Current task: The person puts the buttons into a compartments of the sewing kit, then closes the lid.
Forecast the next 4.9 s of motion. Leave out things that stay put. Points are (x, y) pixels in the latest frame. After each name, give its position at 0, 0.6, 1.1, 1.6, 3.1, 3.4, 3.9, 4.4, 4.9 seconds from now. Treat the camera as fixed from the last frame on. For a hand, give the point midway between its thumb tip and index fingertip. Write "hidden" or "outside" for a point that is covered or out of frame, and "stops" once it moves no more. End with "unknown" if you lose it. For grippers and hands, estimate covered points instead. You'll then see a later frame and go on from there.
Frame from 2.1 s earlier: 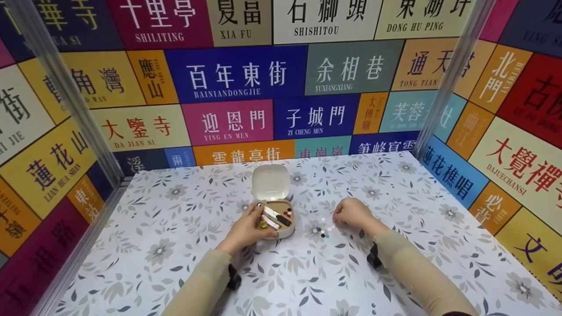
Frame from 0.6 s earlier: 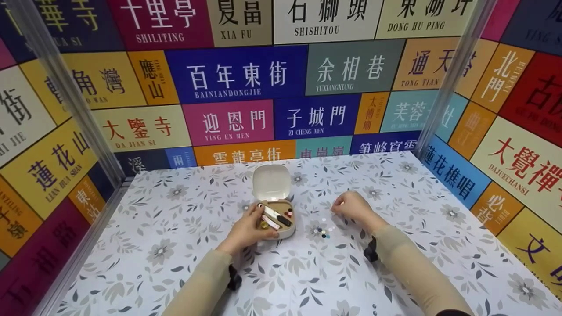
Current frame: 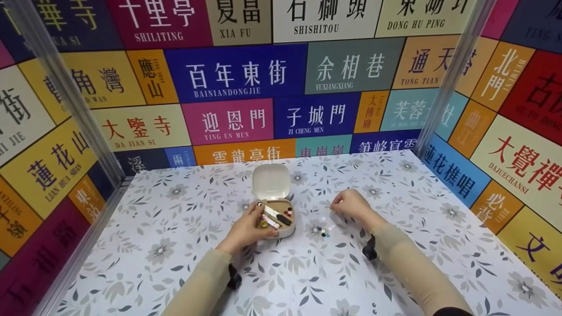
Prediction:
small pink button: (332, 211) (327, 209) (323, 208) (320, 207) (309, 206) (306, 206) (301, 205) (297, 205) (293, 203)
right hand: (338, 204) (332, 203) (329, 202) (325, 201) (314, 200) (311, 200) (305, 199) (302, 199) (298, 198)

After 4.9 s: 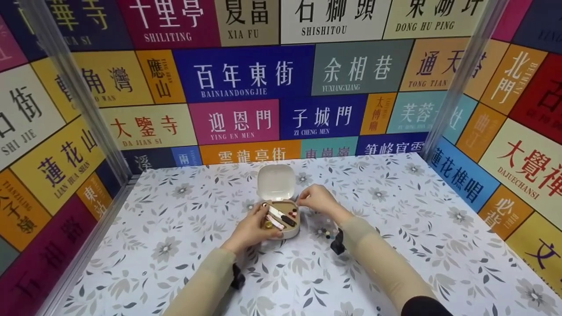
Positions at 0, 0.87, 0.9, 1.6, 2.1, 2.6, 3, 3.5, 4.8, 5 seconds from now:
right hand: (303, 200) (297, 201) (297, 201) (294, 205) (294, 205) (293, 206) (293, 204) (304, 202) (336, 213) (340, 215)

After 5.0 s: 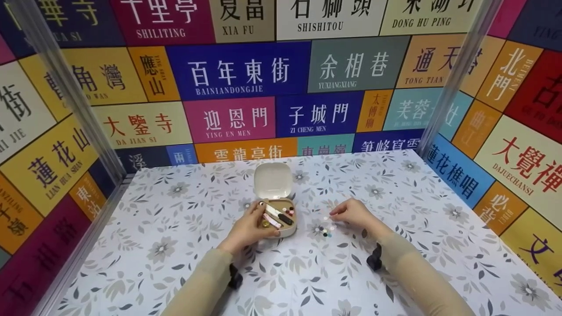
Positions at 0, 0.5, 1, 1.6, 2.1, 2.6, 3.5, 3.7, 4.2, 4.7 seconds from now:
small red button: (332, 226) (332, 226) (333, 226) (335, 227) (335, 226) (334, 221) (331, 212) (329, 211) (327, 210) (324, 210)
right hand: (337, 213) (340, 219) (341, 222) (342, 223) (341, 219) (339, 213) (335, 205) (334, 205) (331, 204) (329, 204)

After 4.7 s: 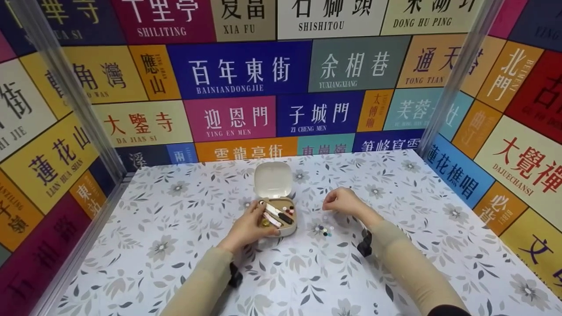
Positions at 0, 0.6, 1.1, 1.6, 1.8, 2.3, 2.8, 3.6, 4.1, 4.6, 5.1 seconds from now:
small red button: (324, 209) (321, 208) (316, 207) (313, 207) (311, 208) (307, 207) (302, 205) (295, 204) (293, 203) stops
right hand: (329, 203) (326, 202) (322, 201) (318, 201) (316, 201) (312, 201) (307, 200) (299, 199) (297, 198) stops

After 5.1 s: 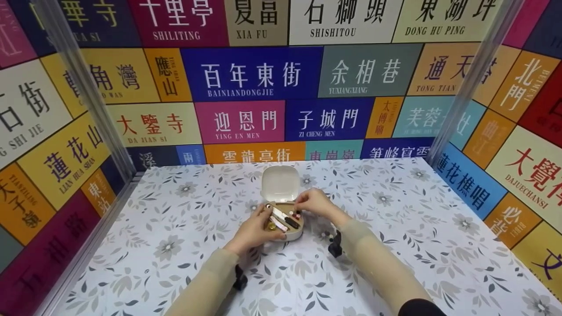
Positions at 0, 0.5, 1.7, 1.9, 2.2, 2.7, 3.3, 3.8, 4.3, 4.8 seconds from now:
right hand: (300, 204) (300, 205) (299, 205) (300, 204) (306, 204) (324, 206) (335, 212) (337, 218) stops

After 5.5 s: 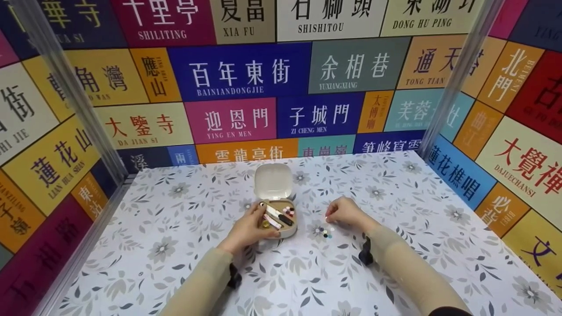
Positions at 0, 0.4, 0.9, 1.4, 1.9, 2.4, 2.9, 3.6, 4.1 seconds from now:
small white button: (327, 219) (327, 220) (327, 220) (327, 214) (328, 212) (326, 209) (324, 208) (322, 204) (320, 204)
right hand: (332, 215) (333, 215) (332, 213) (333, 208) (333, 207) (331, 204) (329, 202) (327, 199) (324, 198)

